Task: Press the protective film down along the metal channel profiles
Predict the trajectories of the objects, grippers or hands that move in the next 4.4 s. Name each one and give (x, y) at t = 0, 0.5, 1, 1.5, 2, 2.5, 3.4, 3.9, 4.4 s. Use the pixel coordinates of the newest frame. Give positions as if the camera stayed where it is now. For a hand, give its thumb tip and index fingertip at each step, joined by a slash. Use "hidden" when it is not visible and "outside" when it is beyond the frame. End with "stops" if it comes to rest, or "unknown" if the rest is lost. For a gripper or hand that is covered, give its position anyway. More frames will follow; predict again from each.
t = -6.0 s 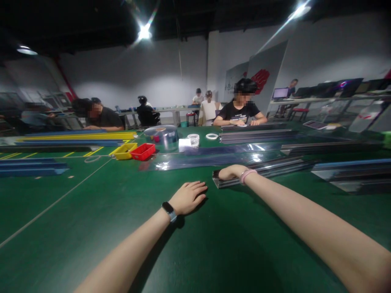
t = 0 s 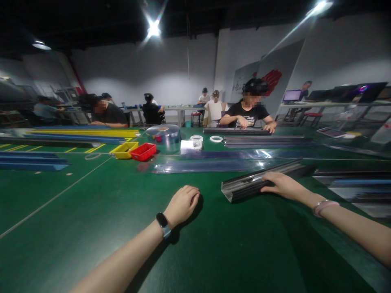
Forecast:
black metal channel: (266, 181) (240, 200) stops
left hand: (199, 195)/(202, 195) (157, 177)/(166, 181) (157, 178)/(159, 178) (163, 171)/(165, 170) (161, 168)/(164, 166) (158, 168)/(159, 165) (163, 171)/(159, 173) (163, 171)/(162, 169) (163, 171)/(159, 165)
right hand: (263, 189)/(262, 181) (216, 213)/(223, 205) stops

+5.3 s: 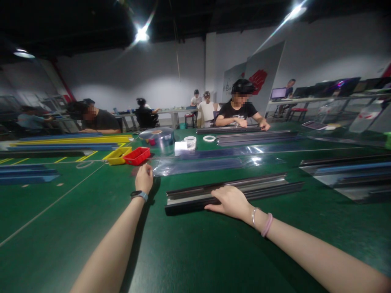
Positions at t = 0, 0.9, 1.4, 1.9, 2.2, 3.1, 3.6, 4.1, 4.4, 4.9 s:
black metal channel: (232, 195) (232, 194) (233, 194) (234, 195) (234, 195) (238, 192) (238, 187) (237, 184) (237, 185) (235, 186)
clear protective film strip: (213, 164) (192, 158) (193, 146) (212, 136) (240, 163) (238, 187) (238, 178) (235, 176) stops
left hand: (152, 170)/(152, 169) (110, 167)/(107, 165) (109, 153)/(107, 152) (141, 147)/(139, 146) (163, 174)/(162, 175) (184, 215)/(188, 203) (191, 192)/(192, 190) (188, 186)/(191, 181) (185, 185)/(189, 183) (186, 189)/(190, 187)
right hand: (209, 207)/(217, 199) (209, 208)/(217, 199) (209, 208)/(217, 199) (211, 203)/(213, 195) (216, 204)/(212, 200) (212, 203)/(216, 195) (218, 189)/(222, 184) (222, 183)/(220, 177) (226, 182)/(222, 179) (228, 186)/(225, 185)

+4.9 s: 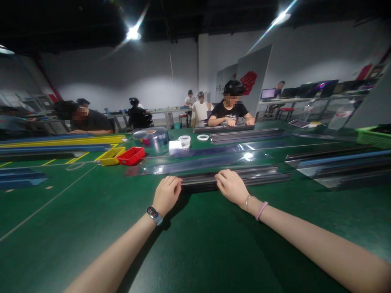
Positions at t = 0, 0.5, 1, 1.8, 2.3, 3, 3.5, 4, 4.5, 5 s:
black metal channel: (226, 180) (227, 179) (227, 179) (227, 179) (227, 179) (227, 179) (232, 178) (233, 178) stops
clear protective film strip: (225, 173) (225, 173) (225, 173) (226, 175) (226, 176) (226, 176) (231, 174) (232, 174) stops
left hand: (180, 184)/(184, 182) (181, 185)/(184, 185) (181, 185)/(183, 186) (183, 185)/(181, 190) (183, 185)/(181, 190) (187, 187)/(181, 189) (190, 192)/(187, 191) (192, 194)/(192, 191) (192, 193)/(192, 188) (192, 194)/(190, 187)
right hand: (220, 180)/(217, 180) (220, 180)/(219, 180) (221, 180)/(219, 181) (221, 180)/(222, 184) (220, 180)/(224, 186) (215, 186)/(224, 185) (223, 186)/(230, 183) (202, 196)/(204, 186) (193, 199)/(198, 189) (193, 197)/(197, 187)

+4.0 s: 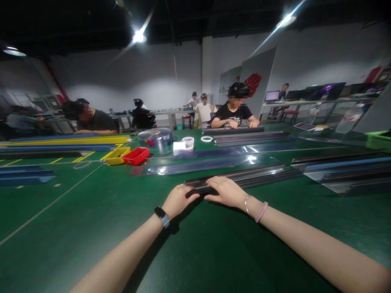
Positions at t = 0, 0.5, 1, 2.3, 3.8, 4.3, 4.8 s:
left hand: (198, 195)/(198, 192) (198, 194)/(198, 190) (198, 195)/(196, 189) (196, 191)/(193, 189) (197, 192)/(193, 187) (196, 191)/(194, 183) (197, 190)/(195, 181)
right hand: (208, 198)/(210, 188) (199, 200)/(203, 190) (199, 199)/(203, 188) (200, 198)/(201, 189) (198, 192)/(202, 185) (196, 195)/(196, 186) (195, 194)/(195, 185)

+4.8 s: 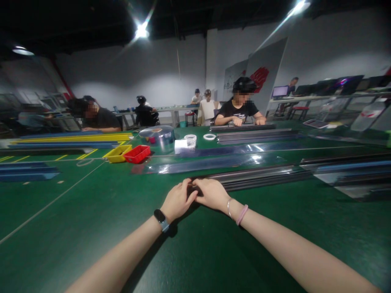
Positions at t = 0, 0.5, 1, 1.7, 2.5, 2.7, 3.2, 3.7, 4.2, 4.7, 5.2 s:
left hand: (196, 192)/(195, 181) (196, 191)/(195, 182) (196, 191)/(194, 184) (194, 190)/(192, 181) (193, 189)/(191, 180) (193, 189)/(191, 180) (194, 191)/(193, 182) (192, 189)/(194, 184) (194, 190)/(193, 186) (199, 194)/(194, 193) (196, 192)/(188, 194)
right hand: (195, 195)/(195, 186) (195, 196)/(195, 186) (195, 195)/(194, 185) (194, 195)/(197, 187) (194, 194)/(195, 184) (194, 194)/(196, 185) (193, 195)/(196, 185) (193, 196)/(197, 185) (195, 195)/(201, 186) (198, 194)/(199, 190) (196, 195)/(200, 192)

